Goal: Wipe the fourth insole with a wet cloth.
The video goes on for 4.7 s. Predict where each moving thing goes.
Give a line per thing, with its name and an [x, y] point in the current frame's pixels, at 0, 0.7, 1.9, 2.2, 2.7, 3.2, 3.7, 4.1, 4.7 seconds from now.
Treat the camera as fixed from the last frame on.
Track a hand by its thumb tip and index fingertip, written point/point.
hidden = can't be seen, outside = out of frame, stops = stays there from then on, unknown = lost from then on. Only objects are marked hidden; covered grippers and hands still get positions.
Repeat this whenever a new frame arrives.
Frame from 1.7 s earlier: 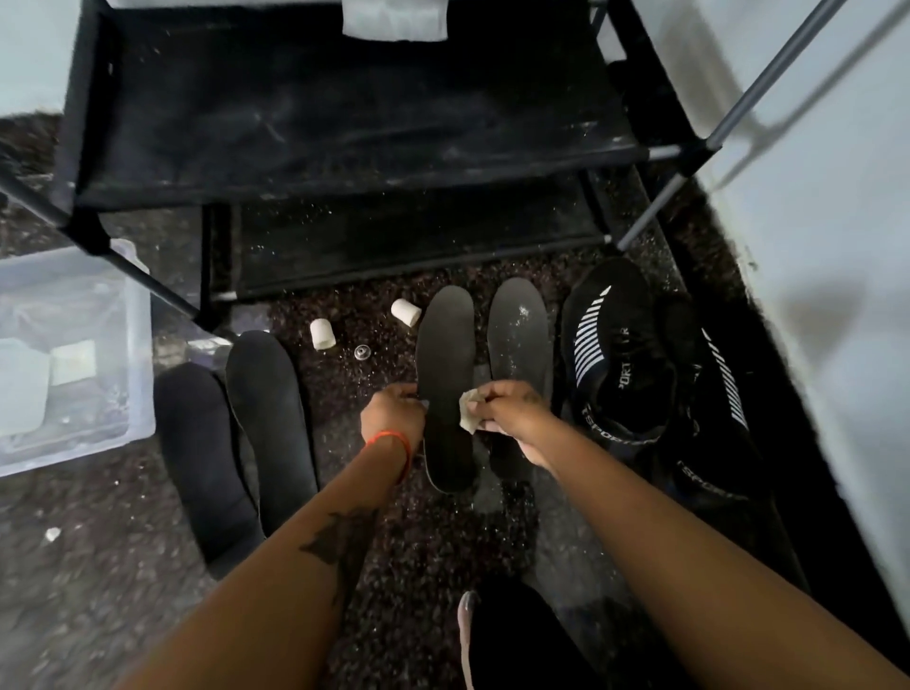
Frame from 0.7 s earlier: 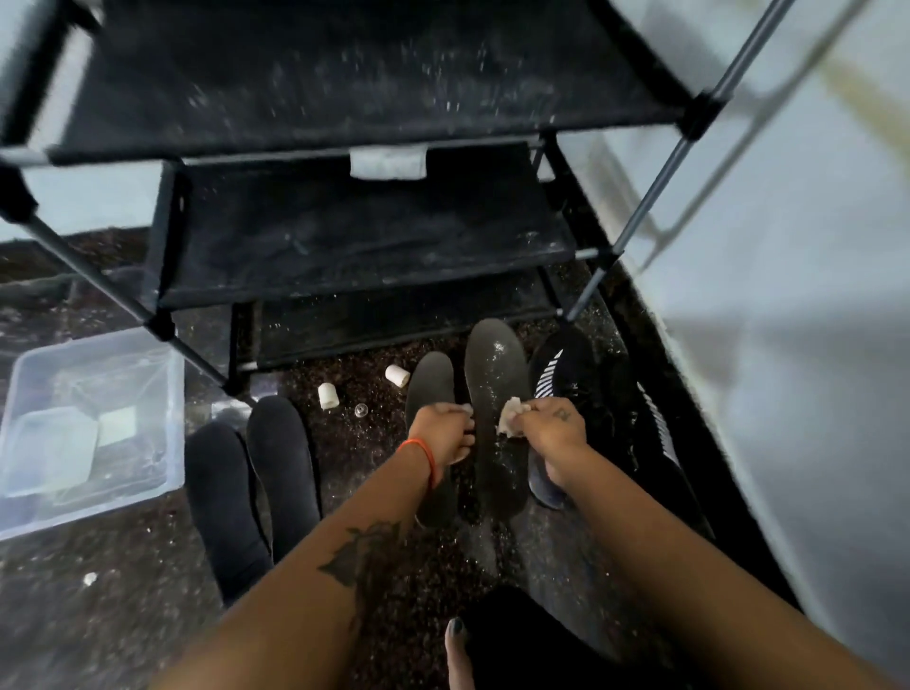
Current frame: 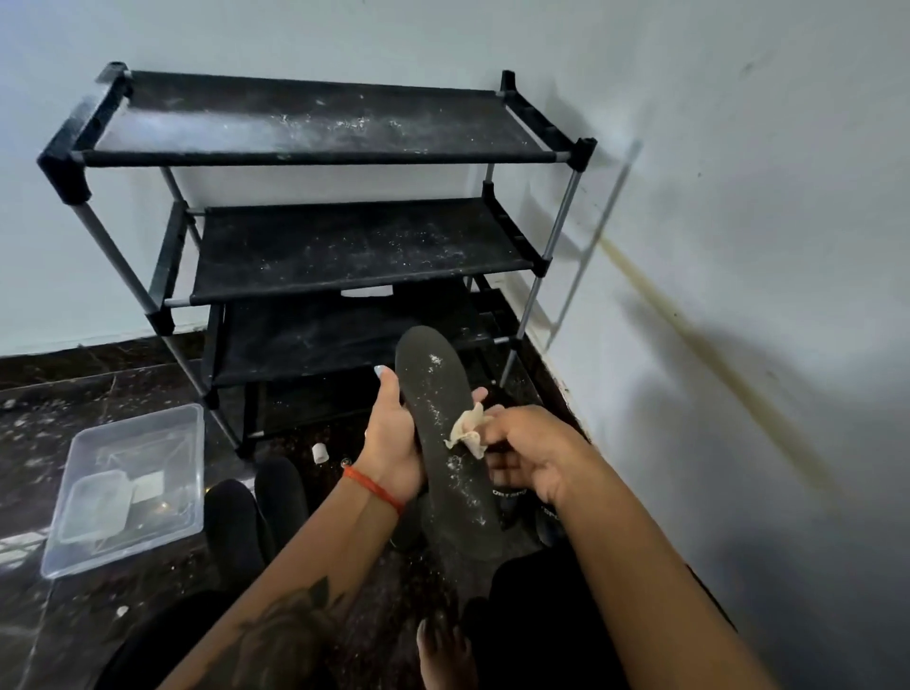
small crumpled white cloth: [468, 430] [451, 398] [462, 369] [493, 338] [485, 353] [452, 380] [447, 347] [479, 335] [478, 335]
left hand: [388, 365]/[467, 381] [435, 376]/[480, 386] [446, 372]/[482, 387] [447, 368]/[486, 381] [441, 366]/[483, 376] [436, 363]/[479, 375] [448, 368]/[482, 384] [434, 357]/[476, 364] [446, 360]/[478, 354]
right hand: [472, 439]/[459, 434] [460, 384]/[441, 386] [470, 374]/[454, 363] [502, 346]/[488, 328] [505, 358]/[481, 346] [459, 387]/[446, 377] [452, 354]/[439, 333] [498, 342]/[480, 325] [476, 342]/[470, 323]

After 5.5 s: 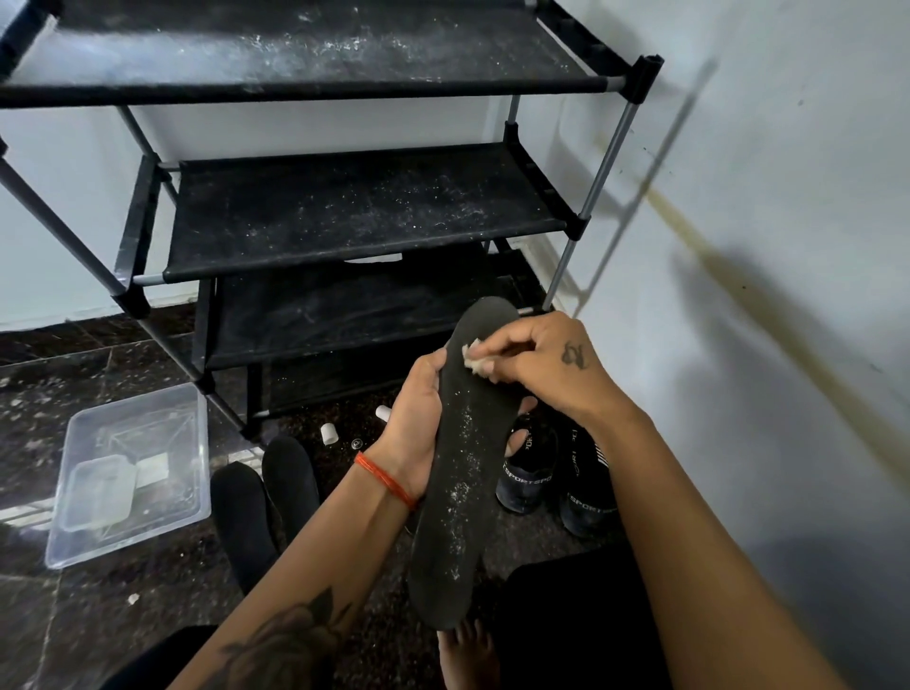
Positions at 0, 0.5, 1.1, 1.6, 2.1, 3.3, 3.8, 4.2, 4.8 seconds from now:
small crumpled white cloth: [475, 360] [513, 327] [515, 316] [552, 295] [539, 318] [546, 311] [541, 337] [509, 329] [519, 317]
left hand: [456, 350]/[509, 363] [460, 352]/[514, 357] [468, 351]/[509, 348] [457, 350]/[505, 356] [463, 353]/[502, 348] [456, 352]/[486, 334] [442, 342]/[469, 325] [451, 348]/[482, 327] [461, 353]/[490, 328]
right hand: [477, 363]/[469, 354] [511, 322]/[502, 311] [518, 309]/[513, 294] [566, 302]/[557, 269] [543, 314]/[533, 297] [549, 304]/[544, 301] [553, 317]/[546, 320] [517, 327]/[507, 314] [528, 313]/[516, 298]

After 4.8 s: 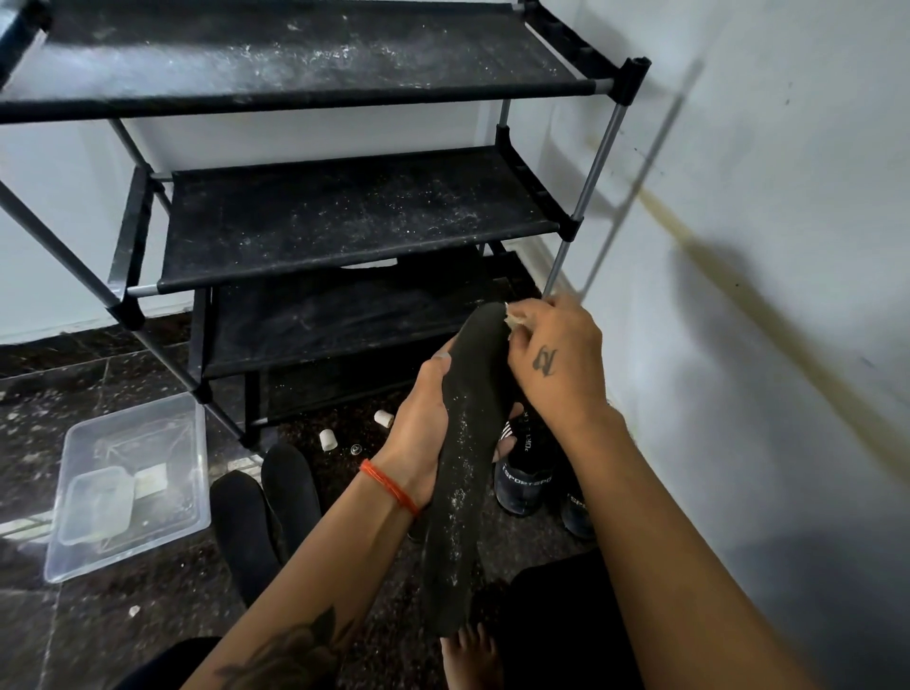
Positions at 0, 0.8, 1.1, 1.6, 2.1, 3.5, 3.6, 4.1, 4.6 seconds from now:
dark grey insole with white specks: [465, 464] [457, 450] [459, 453] [454, 449] stops
small crumpled white cloth: [513, 320] [496, 314] [500, 361] [490, 376] [490, 334] [495, 325] [479, 346] [483, 325] [493, 316]
left hand: [457, 358]/[485, 332] [436, 348]/[474, 341] [436, 348]/[467, 325] [428, 347]/[455, 325] [429, 348]/[468, 348] [431, 347]/[467, 342] [431, 344]/[472, 350] stops
right hand: [523, 316]/[510, 301] [502, 306]/[500, 302] [505, 345]/[507, 345] [488, 355]/[489, 356] [488, 341]/[480, 321] [495, 333]/[488, 306] [487, 355]/[472, 329] [481, 333]/[475, 310] [490, 315]/[486, 298]

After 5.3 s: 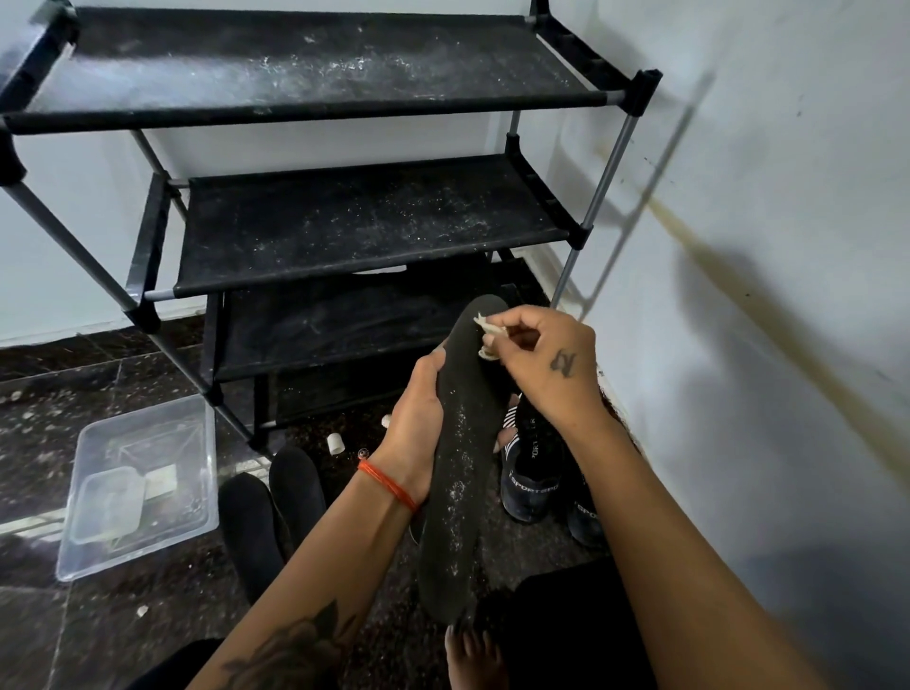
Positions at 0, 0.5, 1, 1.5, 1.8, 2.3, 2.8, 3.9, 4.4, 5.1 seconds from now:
small crumpled white cloth: [489, 336] [495, 339] [469, 399] [431, 384] [483, 353] [493, 355] [478, 397] [462, 378] [488, 376] [475, 357]
left hand: [450, 354]/[494, 366] [430, 348]/[480, 355] [433, 350]/[482, 354] [434, 351]/[485, 360] [428, 348]/[481, 348] [430, 349]/[480, 349] [422, 349]/[458, 356] [422, 346]/[464, 358] [421, 346]/[457, 352] [430, 348]/[462, 348]
right hand: [487, 336]/[483, 320] [494, 339]/[492, 327] [469, 401]/[460, 385] [440, 402]/[427, 380] [485, 362]/[480, 342] [502, 370]/[493, 345] [491, 398]/[471, 383] [464, 377]/[450, 365] [489, 373]/[477, 366] [479, 352]/[465, 340]

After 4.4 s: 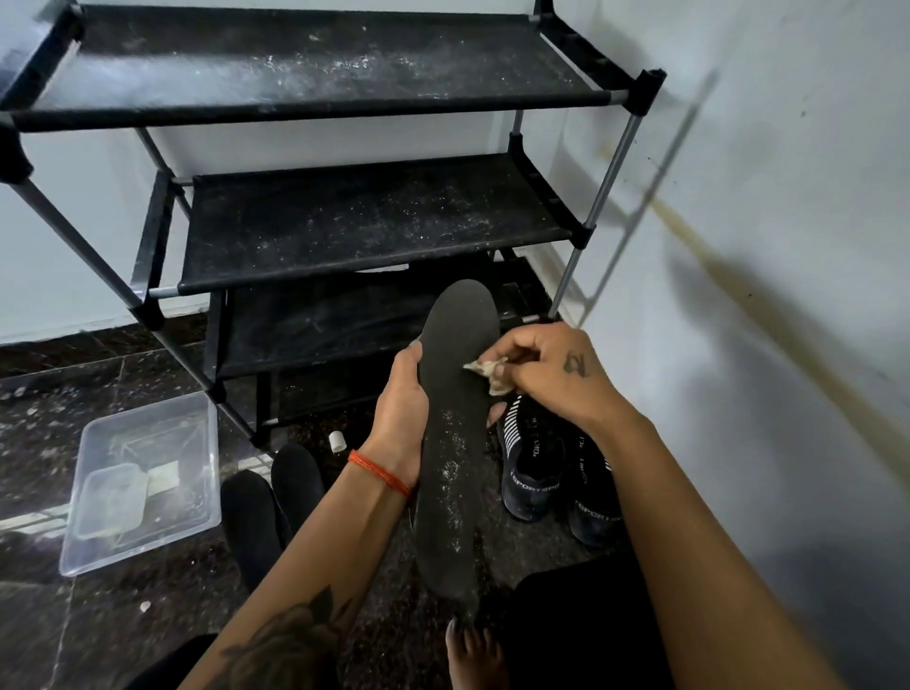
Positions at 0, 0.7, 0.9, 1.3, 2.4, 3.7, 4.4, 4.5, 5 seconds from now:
small crumpled white cloth: [491, 374] [478, 355] [487, 354] [479, 387] [477, 389] [460, 389] [524, 302] [557, 301] [467, 392]
left hand: [425, 344]/[460, 351] [433, 346]/[465, 346] [440, 348]/[470, 341] [425, 345]/[455, 341] [418, 344]/[455, 346] [436, 343]/[483, 344] [444, 349]/[471, 324] [442, 348]/[470, 321] [429, 345]/[459, 336]
right hand: [492, 372]/[480, 365] [482, 350]/[468, 339] [495, 355]/[481, 337] [487, 381]/[469, 374] [480, 380]/[465, 376] [463, 383]/[448, 374] [537, 309]/[532, 292] [567, 305]/[563, 292] [472, 375]/[458, 380]

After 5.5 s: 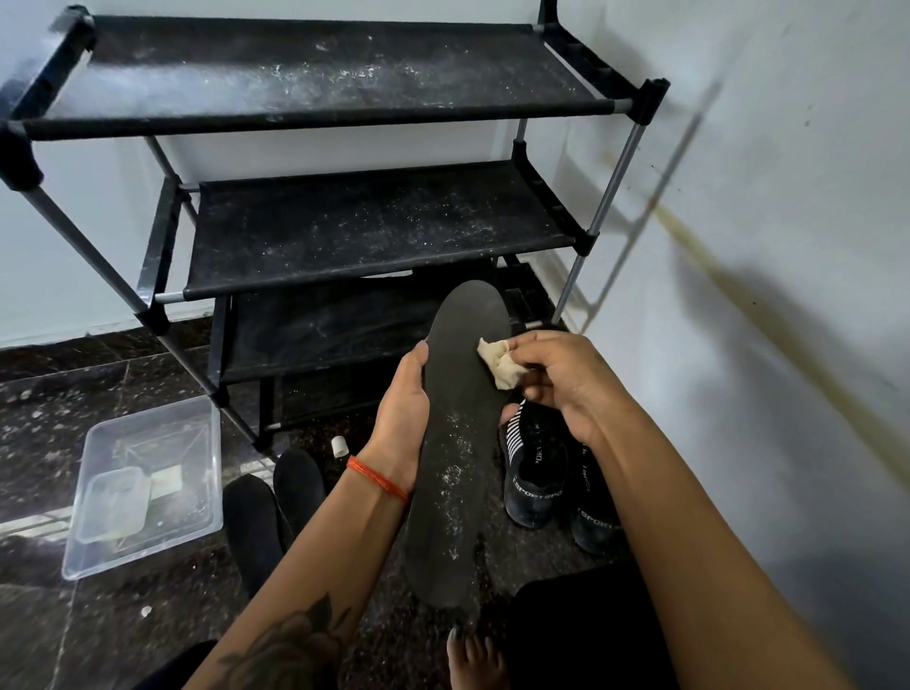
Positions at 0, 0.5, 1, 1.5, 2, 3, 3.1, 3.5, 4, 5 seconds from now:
dark grey insole with white specks: [456, 441] [474, 406] [474, 394] [468, 395] [471, 395] stops
small crumpled white cloth: [500, 363] [494, 349] [494, 350] [481, 376] [489, 412] [455, 399] [461, 429] [468, 378] [487, 381] [490, 398]
left hand: [430, 343]/[470, 347] [454, 348]/[504, 362] [448, 346]/[498, 363] [443, 347]/[498, 363] [441, 349]/[495, 355] [448, 351]/[505, 363] [450, 352]/[502, 360] [451, 352]/[508, 366] [456, 349]/[498, 353] [459, 349]/[506, 359]
right hand: [510, 359]/[501, 351] [487, 356]/[482, 338] [495, 352]/[486, 334] [493, 389]/[484, 369] [502, 426]/[487, 408] [459, 427]/[448, 404] [479, 451]/[462, 437] [467, 398]/[457, 377] [486, 388]/[481, 376] [499, 394]/[486, 385]

